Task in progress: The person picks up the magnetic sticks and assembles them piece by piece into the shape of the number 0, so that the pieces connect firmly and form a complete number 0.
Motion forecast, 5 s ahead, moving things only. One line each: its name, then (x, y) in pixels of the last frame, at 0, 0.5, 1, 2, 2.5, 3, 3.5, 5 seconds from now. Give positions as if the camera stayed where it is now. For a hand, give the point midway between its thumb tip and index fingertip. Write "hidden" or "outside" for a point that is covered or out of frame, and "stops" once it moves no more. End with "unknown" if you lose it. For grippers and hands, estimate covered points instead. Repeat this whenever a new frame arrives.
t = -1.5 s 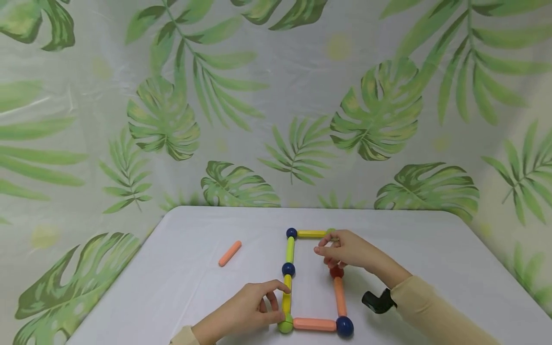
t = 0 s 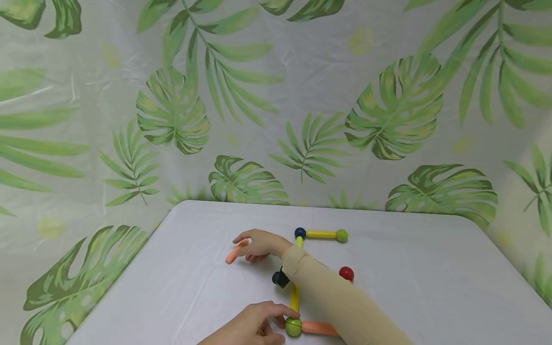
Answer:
salmon-orange magnetic stick: (237, 251) (238, 254) (250, 254) (262, 242) (280, 231) (297, 225) (316, 225) (346, 249)
left hand: (296, 325) (294, 327) (297, 325) (298, 317) (294, 286) (293, 259) (297, 240) (308, 229)
right hand: (239, 247) (238, 253) (249, 253) (262, 240) (279, 228) (297, 221) (314, 220) (350, 245)

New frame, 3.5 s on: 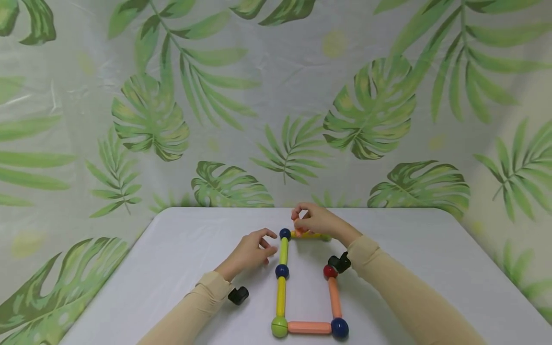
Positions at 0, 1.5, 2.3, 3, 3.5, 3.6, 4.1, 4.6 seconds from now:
salmon-orange magnetic stick: (298, 227) (329, 249) stops
left hand: (281, 242) (292, 231) (292, 231) (289, 241) (291, 269) (292, 268) (283, 253) (253, 237)
right hand: (297, 222) (332, 245) (332, 248) (331, 256) (330, 269) (330, 268) (337, 255) (360, 236)

